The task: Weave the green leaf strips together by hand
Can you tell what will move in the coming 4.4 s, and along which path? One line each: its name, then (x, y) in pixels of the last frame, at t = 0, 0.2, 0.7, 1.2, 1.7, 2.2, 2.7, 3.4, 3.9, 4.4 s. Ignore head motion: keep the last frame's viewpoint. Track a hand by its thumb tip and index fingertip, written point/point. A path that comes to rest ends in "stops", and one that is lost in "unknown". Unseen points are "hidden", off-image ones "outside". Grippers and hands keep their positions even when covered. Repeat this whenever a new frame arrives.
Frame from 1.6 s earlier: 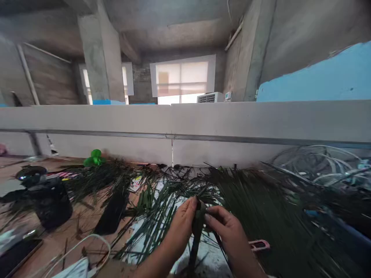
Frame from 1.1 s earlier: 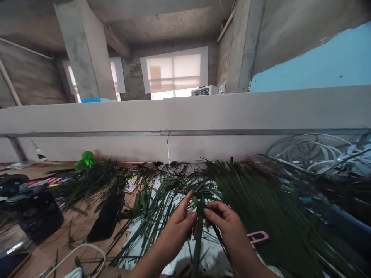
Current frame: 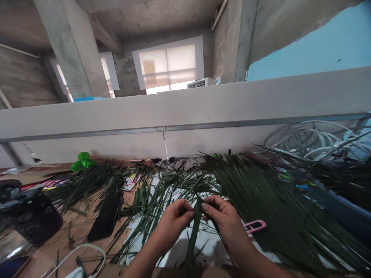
woven green leaf strips: (197, 212) (197, 213) (194, 217) (193, 218) (197, 216) (197, 216) (196, 214) (192, 219) stops
left hand: (197, 211)/(190, 215) (196, 214)/(189, 217) (196, 205)/(192, 209) (196, 206)/(191, 211) (201, 213)/(194, 208) (201, 214)/(192, 214) (204, 216)/(199, 221) (184, 211)/(192, 213) (189, 214)/(192, 218) (185, 219)/(197, 218)
right hand: (202, 203)/(201, 205) (201, 204)/(201, 206) (196, 210)/(198, 215) (195, 211)/(196, 215) (198, 208)/(199, 211) (198, 207)/(199, 209) (200, 207)/(201, 204) (196, 218)/(197, 218) (196, 220)/(200, 222) (199, 216)/(201, 216)

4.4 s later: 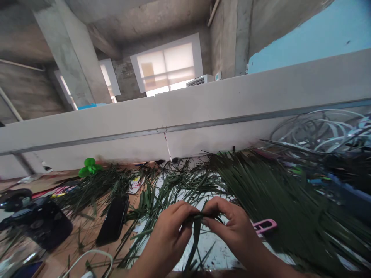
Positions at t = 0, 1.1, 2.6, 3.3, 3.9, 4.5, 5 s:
woven green leaf strips: (197, 222) (204, 210) (198, 217) (195, 222) (197, 220) (197, 219) (199, 215)
left hand: (189, 221)/(201, 221) (182, 202)/(185, 206) (197, 215)/(190, 197) (195, 217)/(186, 212) (188, 206)/(186, 206) (194, 209)/(188, 208) (195, 214)/(194, 203)
right hand: (203, 218)/(205, 218) (210, 202)/(209, 200) (200, 215)/(201, 216) (198, 222)/(199, 222) (201, 216)/(203, 220) (201, 215)/(204, 223) (201, 212)/(204, 216)

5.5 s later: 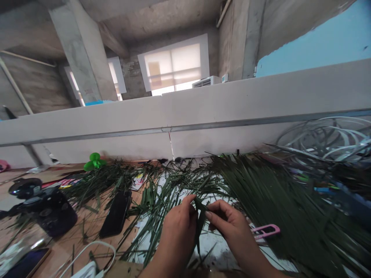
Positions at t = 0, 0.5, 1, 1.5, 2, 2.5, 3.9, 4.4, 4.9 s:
woven green leaf strips: (201, 213) (201, 215) (202, 213) (204, 211) (202, 212) (204, 212) (202, 213) (207, 207) (198, 201)
left hand: (194, 215)/(196, 199) (191, 213)/(197, 214) (190, 214)/(199, 205) (200, 221)/(204, 207) (200, 211)/(204, 209) (197, 214)/(204, 205) (202, 213)/(204, 205) (199, 206)/(196, 203) (205, 201)/(203, 201)
right hand: (205, 212)/(206, 215) (205, 213)/(206, 215) (206, 211)/(206, 214) (208, 206)/(208, 207) (206, 209)/(206, 209) (207, 208)/(207, 208) (206, 210)/(206, 210) (213, 201)/(212, 202) (212, 212)/(201, 202)

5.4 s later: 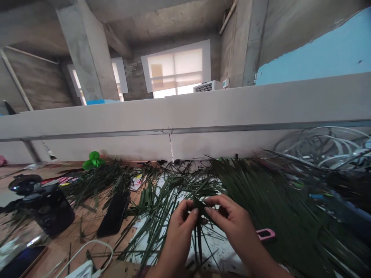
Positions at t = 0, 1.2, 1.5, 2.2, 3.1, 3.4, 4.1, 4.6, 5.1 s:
woven green leaf strips: (200, 211) (208, 221) (208, 219) (202, 216) (210, 219) (210, 218) (210, 219) (203, 215) (203, 216)
left hand: (202, 208)/(201, 210) (211, 218)/(209, 222) (210, 216)/(209, 220) (202, 210)/(200, 213) (212, 218)/(209, 219) (209, 217)/(209, 220) (206, 218)/(206, 222) (201, 212)/(199, 216) (200, 211)/(196, 214)
right hand: (208, 208)/(205, 205) (206, 212)/(212, 216) (206, 209)/(212, 215) (204, 214)/(212, 221) (208, 208)/(215, 214) (208, 207)/(214, 213) (208, 208)/(212, 213) (204, 211)/(206, 213) (203, 214)/(210, 219)

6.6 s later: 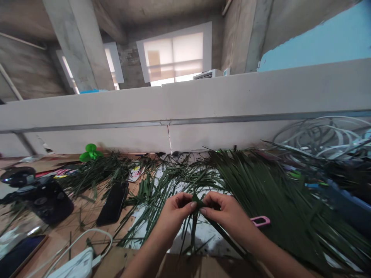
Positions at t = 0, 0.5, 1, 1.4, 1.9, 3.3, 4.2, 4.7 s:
woven green leaf strips: (198, 205) (197, 204) (200, 209) (204, 210) (198, 206) (193, 195) (203, 193) (198, 199)
left hand: (199, 204)/(196, 201) (197, 200)/(194, 200) (203, 207)/(199, 208) (207, 211)/(204, 213) (197, 202)/(194, 203) (189, 196)/(188, 193) (197, 208)/(202, 201) (197, 201)/(199, 204)
right hand: (201, 209)/(207, 212) (200, 207)/(204, 208) (201, 203)/(202, 201) (204, 201)/(209, 207) (201, 202)/(208, 210) (206, 195)/(207, 190) (205, 196)/(206, 200) (199, 204)/(203, 209)

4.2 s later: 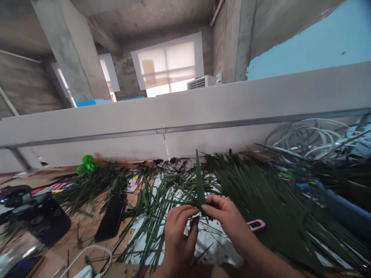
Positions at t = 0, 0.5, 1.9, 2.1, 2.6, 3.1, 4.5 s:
woven green leaf strips: (199, 202) (195, 208) (199, 216) (197, 215) (190, 211) (194, 219) hidden
pink thread snips: (254, 225) (254, 225) (254, 225) (254, 225) (237, 219) (218, 218) (212, 224)
left hand: (194, 217)/(198, 210) (194, 210)/(196, 212) (202, 219)/(200, 221) (199, 215)/(194, 220) (191, 211)/(189, 214) (201, 220)/(197, 217) unknown
right hand: (200, 205)/(202, 209) (196, 213)/(200, 217) (236, 200)/(234, 200) (249, 214)/(245, 215) (243, 219)/(240, 221) (215, 222)/(221, 228) (209, 232)/(208, 237)

